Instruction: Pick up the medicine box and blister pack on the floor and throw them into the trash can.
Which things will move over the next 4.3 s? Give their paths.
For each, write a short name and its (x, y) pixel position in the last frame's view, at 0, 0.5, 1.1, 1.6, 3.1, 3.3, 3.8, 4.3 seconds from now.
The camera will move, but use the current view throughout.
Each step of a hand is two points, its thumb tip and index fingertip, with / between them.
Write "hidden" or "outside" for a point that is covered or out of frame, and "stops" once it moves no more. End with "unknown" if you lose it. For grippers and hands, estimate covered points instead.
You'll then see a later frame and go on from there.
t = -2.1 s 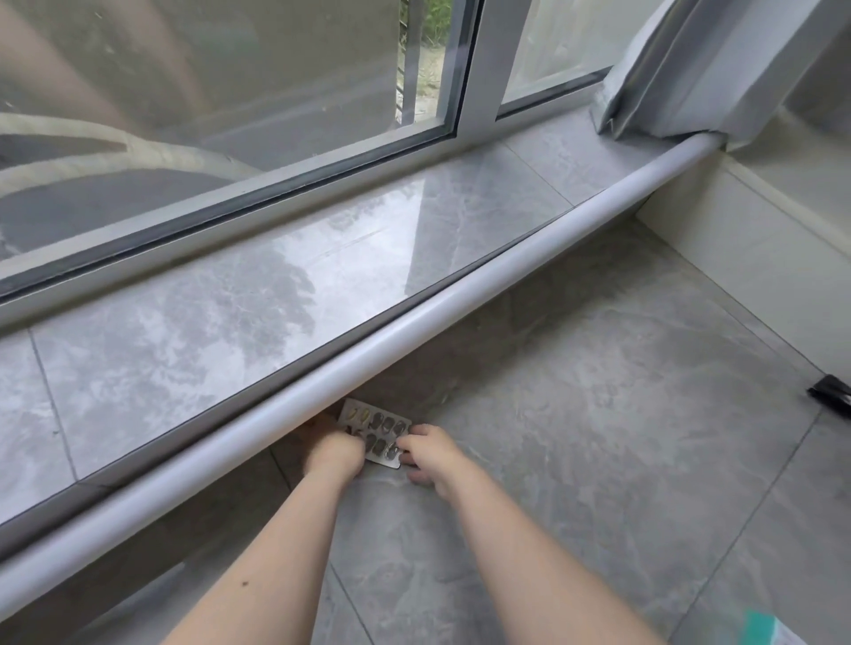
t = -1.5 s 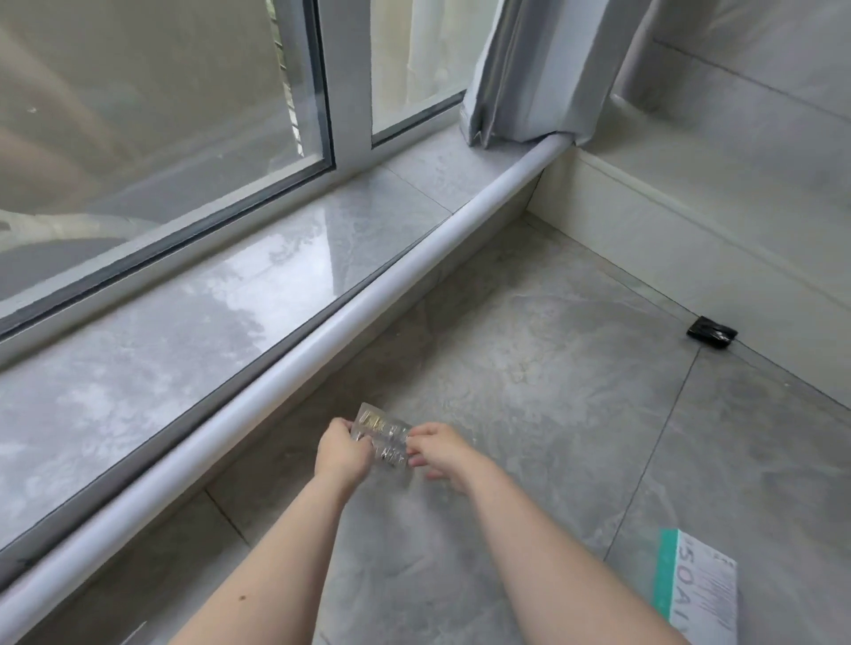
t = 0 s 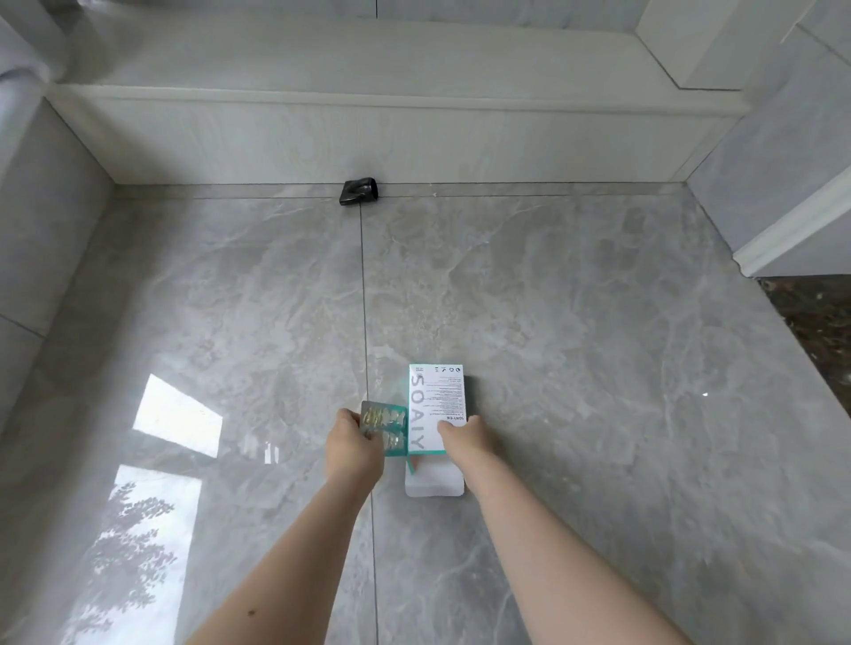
pill blister pack: (383, 428) (317, 413) outside hidden hidden hidden hidden hidden
white and teal medicine box: (436, 411) (377, 391) outside hidden hidden hidden hidden hidden
left hand: (365, 432)/(366, 429) (302, 422)/(301, 418) outside unknown
right hand: (442, 423)/(452, 427) (384, 409)/(386, 405) outside/(63, 236) unknown

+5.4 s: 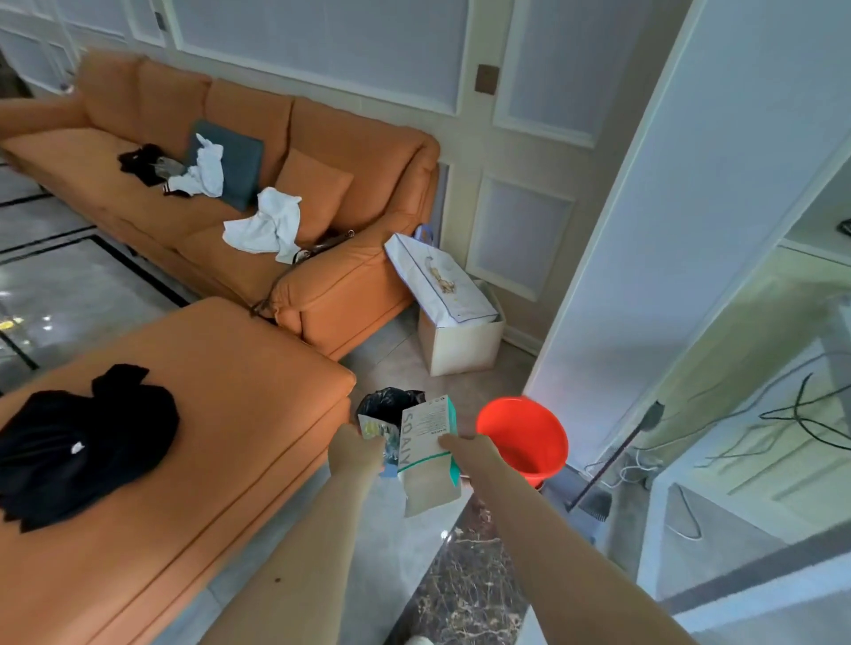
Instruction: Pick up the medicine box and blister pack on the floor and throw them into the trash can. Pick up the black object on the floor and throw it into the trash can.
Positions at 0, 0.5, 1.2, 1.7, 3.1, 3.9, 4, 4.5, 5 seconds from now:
pill blister pack: (378, 436) (382, 361) (385, 349) (382, 362) hidden hidden hidden hidden hidden
white and teal medicine box: (427, 439) (419, 358) (401, 352) (395, 362) (401, 344) hidden hidden hidden hidden
left hand: (378, 440)/(377, 441) (381, 367)/(384, 364) (384, 358)/(385, 353) (381, 368)/(380, 365) (442, 314)/(443, 313) (689, 538)/(686, 546) (761, 637)/outside unknown
right hand: (439, 444)/(440, 450) (428, 364)/(429, 371) (411, 357)/(410, 365) (405, 368)/(403, 372) (464, 320)/(461, 319) (751, 634)/(740, 625) outside unknown

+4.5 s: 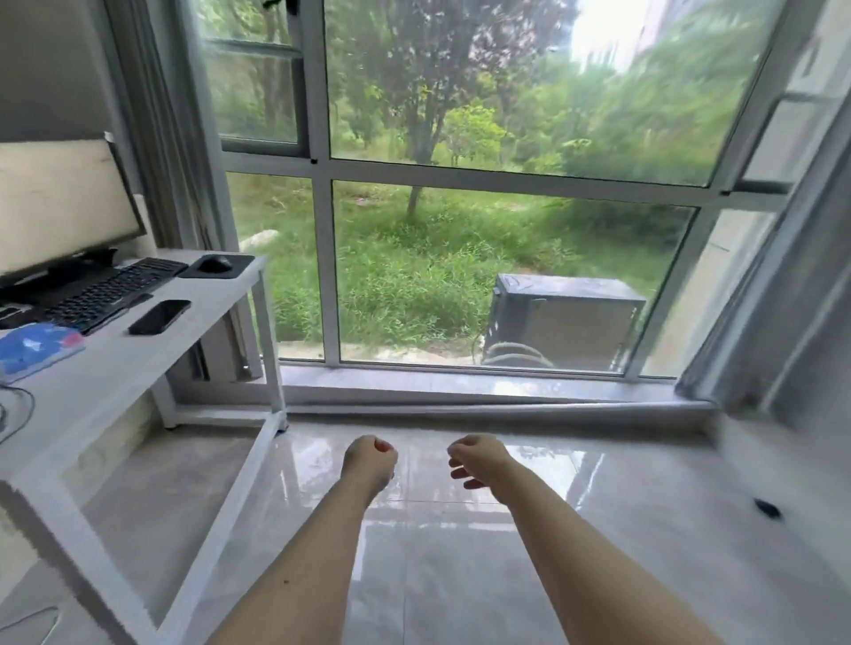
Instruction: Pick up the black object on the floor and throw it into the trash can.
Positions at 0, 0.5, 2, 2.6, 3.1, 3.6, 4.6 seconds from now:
left hand: (386, 454)/(390, 454) (482, 384)/(487, 388) (754, 380)/(760, 382) (794, 370)/(804, 367) (828, 369)/(836, 372) (813, 379)/(820, 377) (774, 474)/(776, 477)
right hand: (452, 453)/(446, 457) (542, 404)/(534, 400) (813, 406)/(806, 400) outside/(847, 387) outside outside/(848, 400) (799, 490)/(789, 488)

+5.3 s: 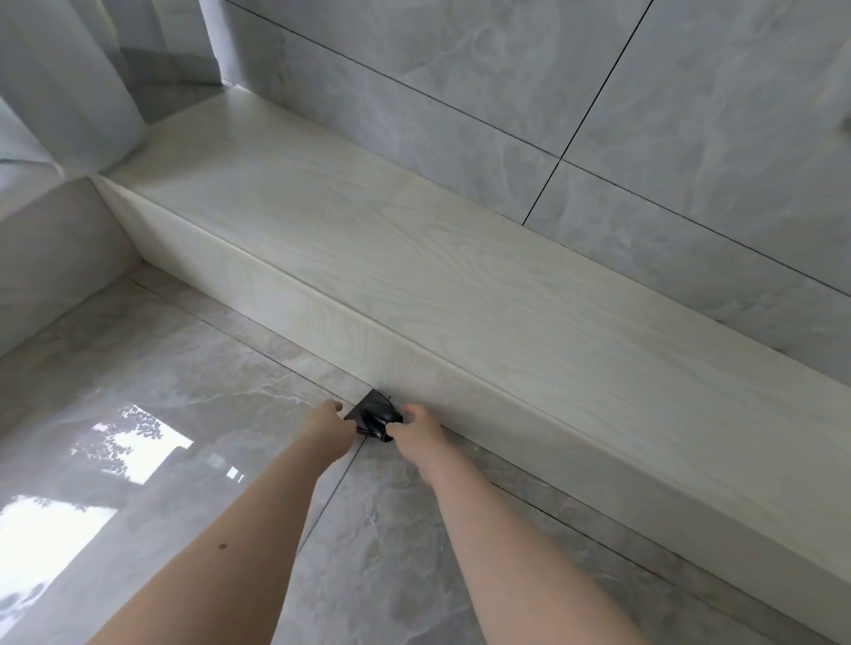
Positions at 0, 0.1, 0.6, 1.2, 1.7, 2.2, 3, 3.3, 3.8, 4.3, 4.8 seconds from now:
small black wrapper: (374, 415) (375, 415) (368, 421) (344, 378) hidden hidden hidden hidden hidden hidden hidden
left hand: (349, 421)/(337, 405) (350, 423)/(343, 409) (341, 425)/(343, 426) (284, 374)/(287, 376) unknown
right hand: (391, 426)/(400, 408) (390, 426)/(394, 411) (382, 428)/(384, 416) (367, 381)/(374, 373) unknown

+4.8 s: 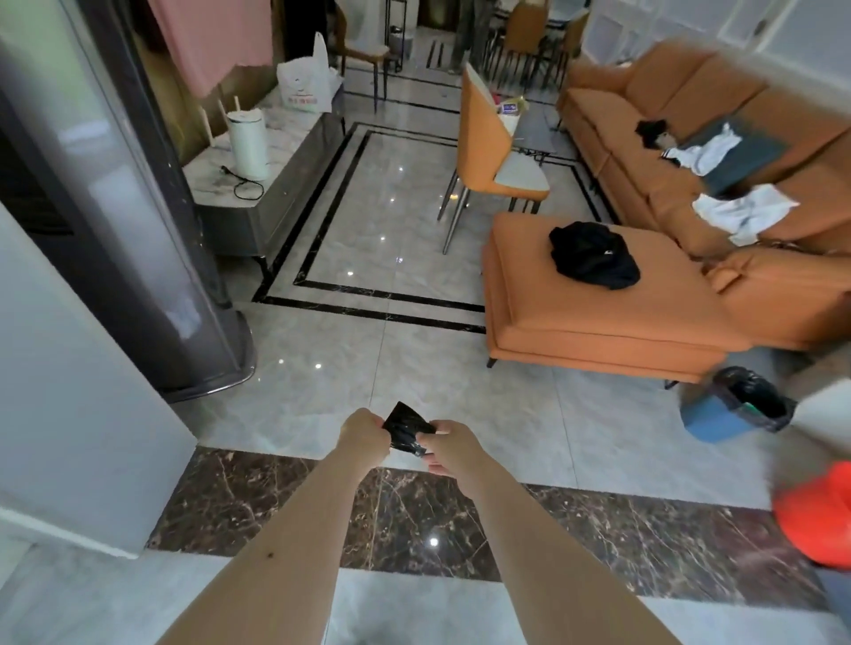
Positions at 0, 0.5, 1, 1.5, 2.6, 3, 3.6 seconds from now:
small black wrapper: (407, 428) (527, 386) (664, 369) (764, 348) outside outside outside
left hand: (371, 438)/(382, 436) (498, 383)/(509, 387) (630, 361)/(645, 364) (730, 338)/(745, 339) outside outside outside
right hand: (420, 440)/(423, 430) (541, 396)/(543, 397) (677, 378)/(671, 382) (777, 356)/(767, 360) outside outside outside

